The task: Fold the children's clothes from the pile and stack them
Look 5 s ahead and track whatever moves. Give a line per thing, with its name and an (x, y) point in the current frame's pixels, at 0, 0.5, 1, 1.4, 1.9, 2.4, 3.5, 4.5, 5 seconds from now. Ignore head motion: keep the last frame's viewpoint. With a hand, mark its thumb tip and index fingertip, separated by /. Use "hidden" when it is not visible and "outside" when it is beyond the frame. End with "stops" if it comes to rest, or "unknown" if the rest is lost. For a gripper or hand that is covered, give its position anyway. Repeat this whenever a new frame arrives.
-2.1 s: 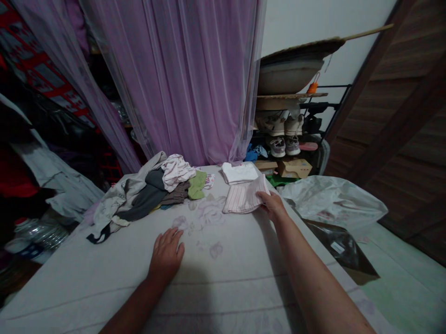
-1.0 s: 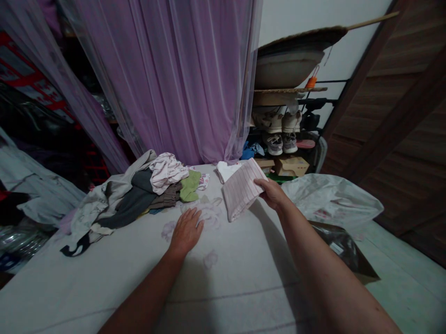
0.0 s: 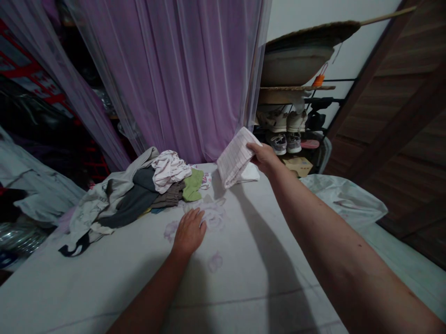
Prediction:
folded pink striped garment: (236, 157) (240, 169) stops
white T-shirt with navy sleeves: (82, 230) (82, 230) (82, 230) (82, 230) (82, 230) (82, 230) (78, 233) (171, 275) (187, 273)
left hand: (203, 222)/(204, 213) (202, 222)/(203, 213) (202, 222)/(203, 213) (202, 222)/(203, 213) (203, 223)/(203, 212) (189, 266)/(187, 244) (109, 225)/(106, 216) (212, 316)/(223, 298) (155, 279)/(150, 266)
right hand: (245, 146)/(246, 144) (247, 168)/(251, 165) (251, 168)/(258, 166) (223, 179)/(225, 173) (229, 232)/(226, 223) (230, 281)/(222, 272) (218, 288)/(212, 285) (229, 281)/(225, 262) (226, 284)/(220, 270)

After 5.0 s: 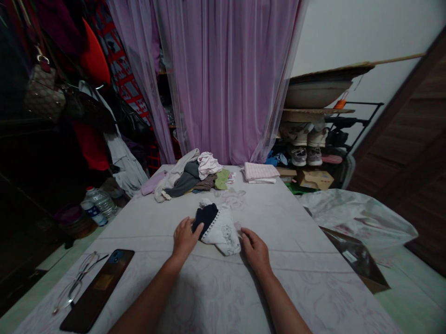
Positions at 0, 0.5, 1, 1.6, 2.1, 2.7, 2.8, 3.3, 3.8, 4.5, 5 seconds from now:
white T-shirt with navy sleeves: (217, 227) (216, 235) (229, 228) (228, 224) (243, 219) (240, 213) (243, 212) (254, 242) (230, 248) stops
left hand: (199, 225)/(195, 219) (217, 213)/(219, 209) (228, 233)/(225, 217) (236, 247)/(238, 230) (227, 246)/(228, 229) (213, 184)/(208, 188) (218, 197)/(210, 192) (197, 152)/(193, 151) (199, 205)/(202, 201) (213, 217)/(210, 207) (213, 199)/(212, 196)
right hand: (244, 234)/(239, 230) (232, 233)/(231, 222) (246, 211)/(242, 210) (251, 230)/(249, 227) (268, 197)/(280, 209) (286, 182)/(292, 179) (297, 180)/(302, 174) (311, 150)/(311, 147) (267, 199)/(264, 196) (274, 212)/(278, 212) (252, 204)/(256, 207)

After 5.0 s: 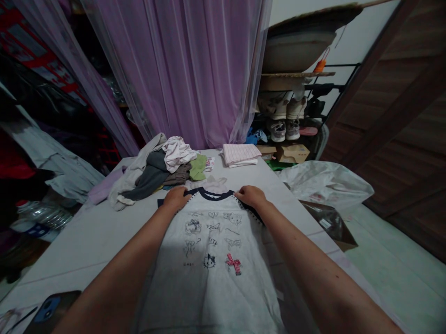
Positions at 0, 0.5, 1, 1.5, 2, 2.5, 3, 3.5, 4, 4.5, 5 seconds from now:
white T-shirt with navy sleeves: (213, 252) (212, 251) (212, 251) (212, 250) (213, 247) (213, 252) (214, 251) (221, 243) (222, 238) (221, 239) (218, 236)
left hand: (189, 196)/(188, 192) (185, 191)/(185, 189) (200, 205)/(197, 194) (190, 220)/(189, 209) (179, 244)/(179, 229) (169, 293)/(172, 292) (157, 220)/(156, 212) (171, 202)/(168, 203) (162, 207)/(160, 199) (181, 198)/(178, 198) (195, 221)/(196, 209)
right hand: (234, 194)/(238, 196) (235, 187)/(236, 185) (213, 216)/(214, 202) (269, 207)/(271, 204) (272, 205)/(274, 204) (255, 275)/(248, 273) (262, 209)/(271, 204) (261, 191)/(262, 189) (259, 190)/(257, 187) (229, 187)/(230, 185) (227, 202)/(225, 191)

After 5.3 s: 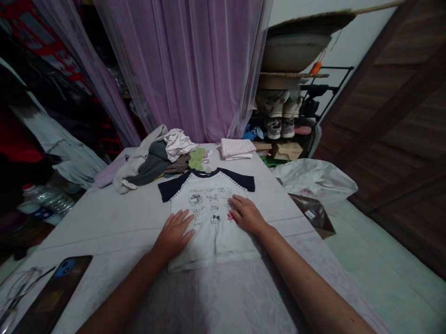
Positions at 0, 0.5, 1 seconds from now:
left hand: (192, 231)/(193, 218) (183, 267)/(186, 258) (184, 262)/(190, 250)
right hand: (231, 210)/(228, 201) (253, 253)/(248, 245) (257, 234)/(253, 236)

